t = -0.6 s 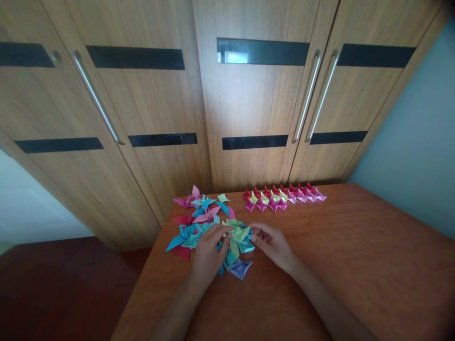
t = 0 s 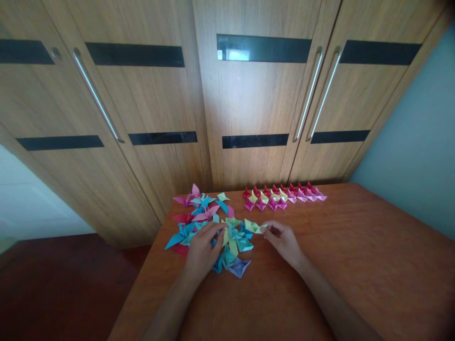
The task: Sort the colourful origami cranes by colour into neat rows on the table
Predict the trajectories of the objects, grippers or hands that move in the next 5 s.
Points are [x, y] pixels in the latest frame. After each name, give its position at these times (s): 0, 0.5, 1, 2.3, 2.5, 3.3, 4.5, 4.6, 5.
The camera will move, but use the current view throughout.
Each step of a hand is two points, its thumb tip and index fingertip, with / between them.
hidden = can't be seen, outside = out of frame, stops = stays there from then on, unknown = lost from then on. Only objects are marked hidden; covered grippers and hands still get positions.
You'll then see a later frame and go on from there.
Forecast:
light green origami crane: [253, 227] [261, 223] [253, 237] [268, 219] [275, 214] [297, 209] [291, 204] stops
left hand: [223, 232]/[228, 228] [196, 254]/[201, 248] [210, 267]/[216, 260] [214, 271]/[220, 273] stops
right hand: [262, 228]/[262, 233] [267, 225]/[268, 230] [262, 236]/[263, 240] [277, 220]/[276, 224] [283, 217]/[281, 219] [301, 214]/[302, 214] [296, 210]/[298, 210] stops

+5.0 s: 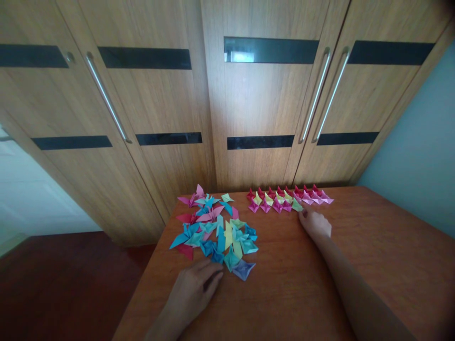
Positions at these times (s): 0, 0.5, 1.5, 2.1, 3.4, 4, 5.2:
light green origami crane: [238, 224] [238, 224] [238, 224] [240, 216] [303, 210] [308, 207] [308, 206]
left hand: [218, 274]/[224, 274] [215, 269]/[221, 266] [229, 224]/[234, 222] [230, 220]/[233, 217] [242, 248]/[248, 236] [243, 249]/[251, 244] [229, 232]/[234, 229]
right hand: [301, 212]/[302, 215] [283, 227]/[285, 232] [274, 234]/[277, 239] [272, 232]/[274, 239] [307, 213]/[306, 213] [312, 213]/[315, 212] [284, 229]/[284, 233]

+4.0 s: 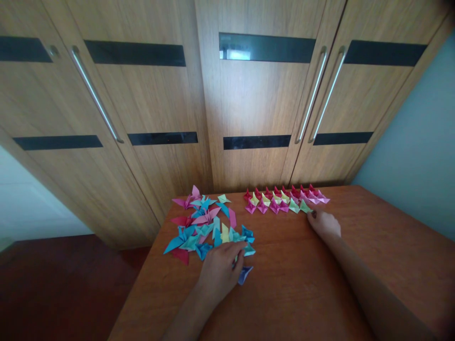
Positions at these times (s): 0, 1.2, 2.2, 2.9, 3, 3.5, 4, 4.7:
light green origami crane: [223, 199] [223, 199] hidden [252, 234] [252, 236] [257, 247] [322, 202] [315, 205]
left hand: [241, 253]/[249, 247] [226, 235]/[231, 232] [234, 202]/[232, 196] [243, 229]/[246, 223] [242, 232]/[247, 230] [249, 243]/[251, 245] [249, 247]/[254, 250] [248, 248]/[253, 251]
right hand: [310, 213]/[312, 212] [281, 230]/[282, 234] [280, 229]/[281, 233] [280, 230]/[280, 234] [281, 230]/[280, 234] [264, 249]/[262, 245] [326, 207]/[326, 209] [319, 211]/[323, 212]

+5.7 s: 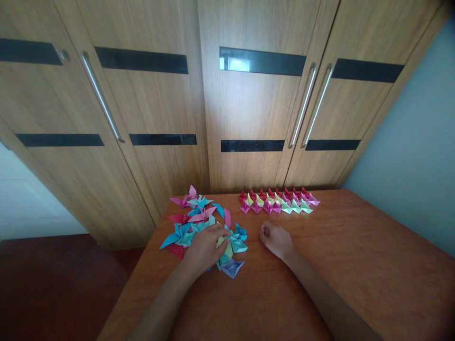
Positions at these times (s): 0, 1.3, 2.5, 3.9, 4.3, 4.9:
purple origami crane: [232, 268] [241, 265] [245, 243] [325, 212] [318, 211] [314, 206]
left hand: [228, 240]/[232, 238] [242, 274]/[245, 259] [235, 246]/[243, 244] [260, 290]/[265, 295] [258, 289]/[262, 295] [260, 295]/[262, 301]
right hand: [264, 233]/[264, 235] [264, 235]/[264, 237] [259, 236]/[254, 239] [330, 216]/[333, 221] [322, 216]/[325, 220] [318, 212]/[321, 213]

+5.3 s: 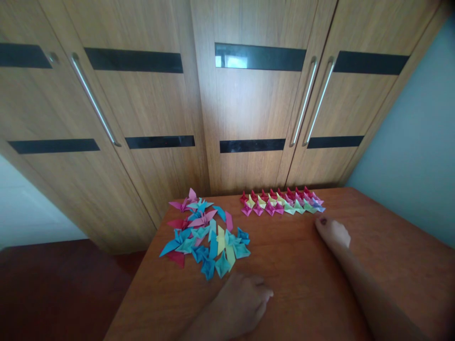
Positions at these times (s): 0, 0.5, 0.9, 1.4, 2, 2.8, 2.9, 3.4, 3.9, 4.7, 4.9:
light teal origami crane: [241, 251] [241, 251] [241, 251] [245, 253] [247, 254] [255, 254] [255, 253] [256, 245] [258, 219] [258, 216] [256, 216]
left hand: [264, 299]/[264, 306] [240, 256]/[245, 257] [229, 248]/[238, 241] [234, 253]/[238, 254] [243, 263]/[247, 258] [251, 264]/[255, 263] [251, 265]/[256, 264] [251, 256]/[256, 258] [255, 223]/[255, 226] [255, 220]/[257, 219] [242, 222]/[245, 217]
right hand: [317, 220]/[319, 223] [279, 232]/[280, 235] [268, 229]/[269, 232] [269, 232]/[269, 236] [260, 239]/[258, 243] [256, 242]/[255, 245] [257, 242]/[255, 246] [269, 227]/[265, 228] stops

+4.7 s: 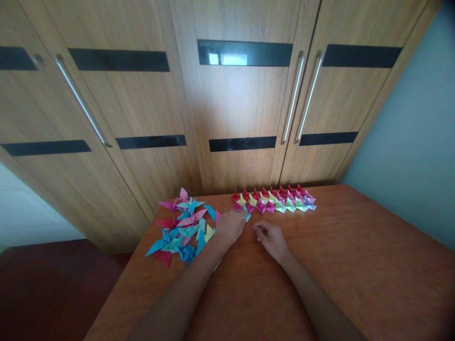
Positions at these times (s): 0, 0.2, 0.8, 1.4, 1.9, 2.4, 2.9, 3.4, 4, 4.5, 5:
light teal origami crane: hidden [207, 268] [208, 267] [209, 265] [208, 261] [237, 246] [259, 220] [258, 218] stops
large yellow-winged origami crane: [210, 234] [210, 234] [210, 234] [210, 234] [210, 234] [210, 234] [210, 234] [210, 234] [210, 234] [216, 243] [213, 244]
left hand: [243, 219]/[245, 219] [228, 222]/[232, 217] [200, 277]/[206, 271] [200, 277]/[206, 272] [201, 273]/[206, 268] [234, 256]/[236, 255] [257, 221]/[256, 224] [257, 217]/[259, 219] [221, 231]/[224, 229] [213, 238]/[222, 232] [209, 237]/[216, 238]
right hand: [257, 228]/[252, 230] [256, 229]/[252, 229] [251, 234]/[248, 236] [252, 235]/[248, 237] [252, 236]/[248, 237] [262, 230]/[258, 231] [271, 227]/[270, 229] [271, 227]/[270, 230] [268, 228]/[267, 231] stops

